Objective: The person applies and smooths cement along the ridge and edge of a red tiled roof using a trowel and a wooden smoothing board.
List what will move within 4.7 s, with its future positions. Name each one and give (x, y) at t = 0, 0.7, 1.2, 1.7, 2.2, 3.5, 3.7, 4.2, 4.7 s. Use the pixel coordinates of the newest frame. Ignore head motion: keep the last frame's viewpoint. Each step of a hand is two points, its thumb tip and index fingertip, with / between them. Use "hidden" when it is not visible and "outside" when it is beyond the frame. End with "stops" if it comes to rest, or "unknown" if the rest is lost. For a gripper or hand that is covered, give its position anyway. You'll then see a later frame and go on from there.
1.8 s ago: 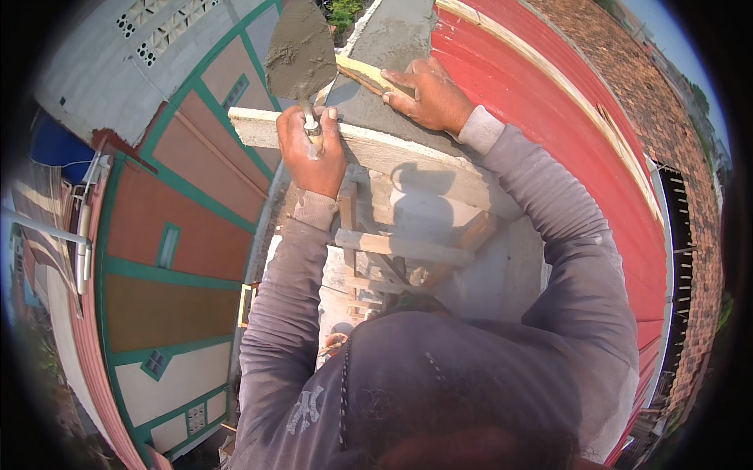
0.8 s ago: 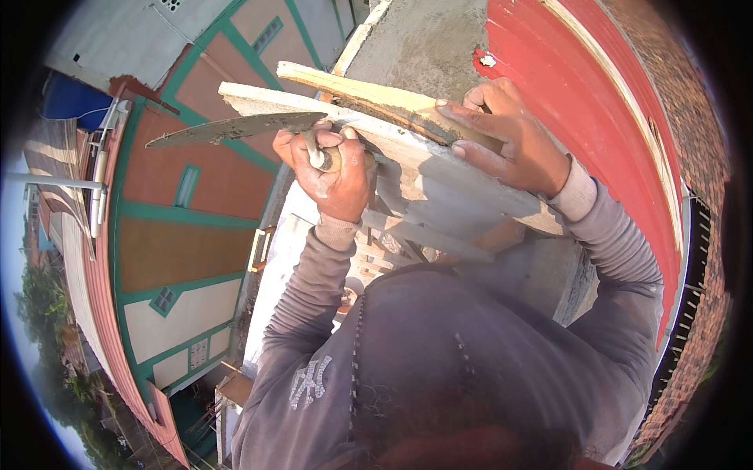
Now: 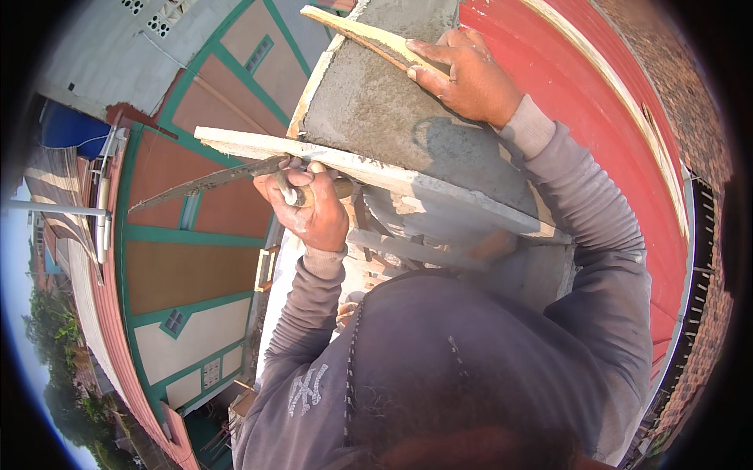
steel trowel with wooden handle: (253, 176) (251, 172) (257, 176) (234, 189) (229, 190) (331, 381) (312, 374) (248, 321) (362, 218)
wooden smoothing board: (394, 49) (379, 46) (409, 41) (506, 81) (596, 198) (341, 300) (325, 319) (328, 323) (332, 328)
left hand: (314, 170)/(297, 174) (320, 175)/(294, 164) (322, 190)/(293, 162) (301, 206)/(288, 196) (278, 215)/(275, 191) (332, 375)/(336, 372) (316, 370)/(319, 367) (277, 331)/(271, 319) (316, 285)/(324, 254)
right hand: (412, 86)/(407, 56) (382, 57)/(396, 39) (396, 55)/(411, 36) (505, 96)/(519, 73) (592, 257)/(607, 233) (332, 295)/(341, 282) (324, 305)/(327, 293) (315, 318)/(312, 299) (377, 302)/(376, 273)

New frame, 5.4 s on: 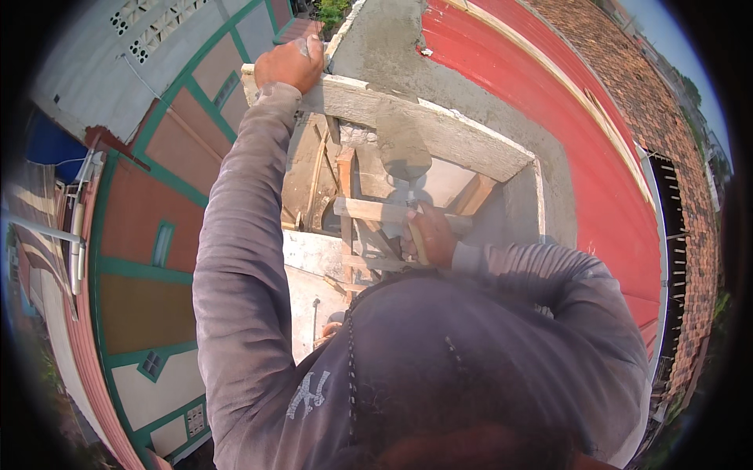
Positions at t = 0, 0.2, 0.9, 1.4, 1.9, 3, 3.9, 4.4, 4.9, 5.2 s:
steel trowel with wooden handle: (407, 174) (399, 107) (459, 152) (364, 215) (524, 123) (486, 80) (502, 96) (501, 94) (517, 102) (542, 122)
left hand: (316, 39)/(305, 53) (316, 39)/(304, 52) (315, 39)/(316, 50) (308, 37)/(304, 44) (333, 58)/(307, 49) (397, 132)/(361, 67) (394, 138)/(360, 65) (383, 138)/(358, 66) (379, 131)/(351, 67) (378, 132)/(352, 65)
right hand: (408, 207)/(404, 217) (372, 156)/(388, 148) (441, 195)/(449, 189) (399, 243)/(406, 220) (550, 176)/(545, 165) (523, 93)/(521, 83) (538, 109)/(533, 95) (536, 104)/(534, 94) (546, 108)/(551, 103) (569, 132)/(568, 124)

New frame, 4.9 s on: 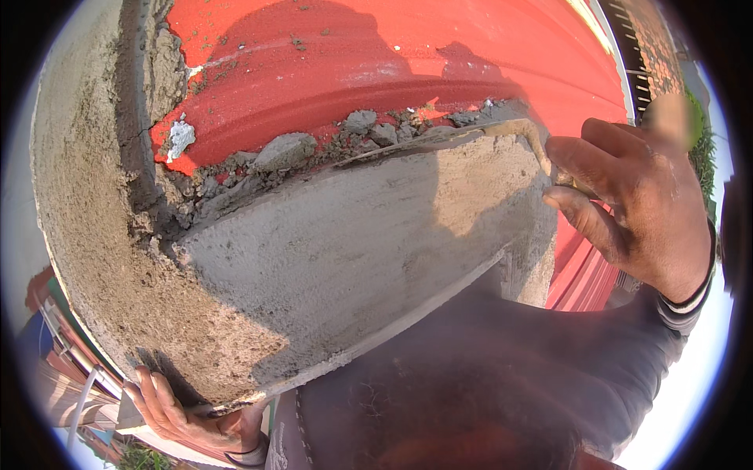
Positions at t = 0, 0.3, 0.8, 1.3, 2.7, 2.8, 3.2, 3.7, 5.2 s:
steel trowel with wooden handle: (482, 135) (531, 134) (551, 122) (562, 107) (566, 127) (563, 124) (569, 121) (550, 122) (529, 123)
right hand: (562, 197)/(576, 155) (586, 194)/(587, 160) (641, 198)/(645, 148) (694, 127)/(684, 157) (655, 140)/(650, 159) (650, 137)/(644, 156) (646, 130)/(641, 150) (614, 127)/(610, 143) (592, 130)/(587, 145)

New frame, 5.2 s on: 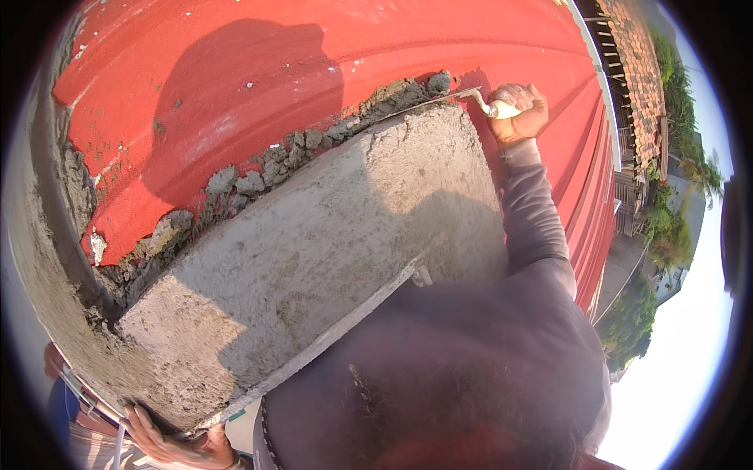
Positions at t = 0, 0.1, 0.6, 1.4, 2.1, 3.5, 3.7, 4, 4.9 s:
steel trowel with wooden handle: (459, 96) (452, 90) (470, 71) (479, 65) (463, 91) (610, 206) (605, 196) (571, 183) hidden
left hand: (212, 419)/(133, 409) (213, 420)/(133, 409) (217, 420)/(136, 410) (219, 421)/(135, 411) (210, 420)/(136, 411) (204, 410)/(120, 398) (199, 404)/(115, 391) (211, 402)/(126, 408) (210, 412)/(134, 423)
right hand: (534, 86)/(532, 104) (527, 75)/(525, 93) (576, 65)/(571, 85) (637, 55)/(632, 82) (631, 68)/(622, 102) (668, 189)/(655, 178) (661, 171)/(647, 151) (640, 161)/(626, 157) unknown

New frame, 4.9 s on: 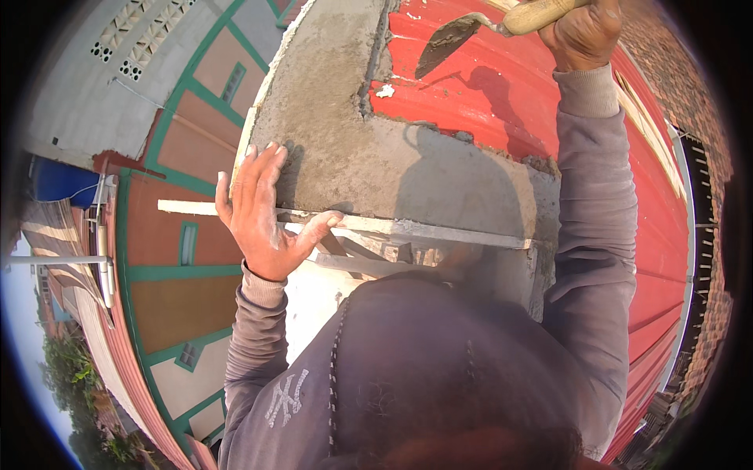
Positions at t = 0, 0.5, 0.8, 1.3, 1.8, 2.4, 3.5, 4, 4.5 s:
steel trowel with wooden handle: (476, 26) (452, 19) (403, 25) (388, 26) (379, 40) (389, 13) (386, 2) outside outside
left hand: (342, 219)/(281, 155) (288, 173)/(245, 148) (252, 138)/(221, 126) (271, 56)/(270, 70) (264, 58)/(270, 71) (270, 59)/(271, 81) (271, 63)/(268, 90) (279, 57)/(269, 83) (282, 59)/(270, 81)

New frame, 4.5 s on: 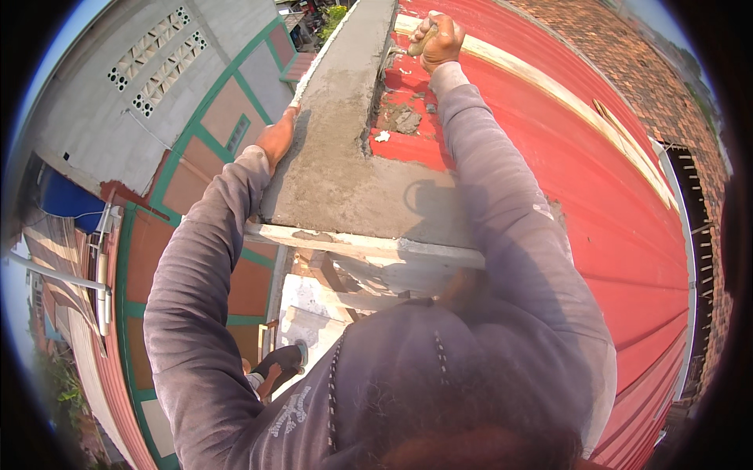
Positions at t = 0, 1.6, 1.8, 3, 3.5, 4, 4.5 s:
steel trowel with wooden handle: (394, 52) (386, 105) (393, 112) (395, 94) (421, 111) (402, 106) (448, 119)
left hand: (296, 105)/(283, 126) (293, 103)/(282, 126) (293, 103)/(282, 127) (289, 109)/(279, 131) (283, 112)/(281, 132) (283, 113)/(280, 130) (292, 109)/(284, 135)
right hand: (435, 14)/(427, 23) (425, 62)/(423, 73) (463, 57)/(451, 56) (464, 20)/(453, 31) (505, 40)/(497, 62) (480, 16)/(465, 29) (536, 44)/(531, 79)

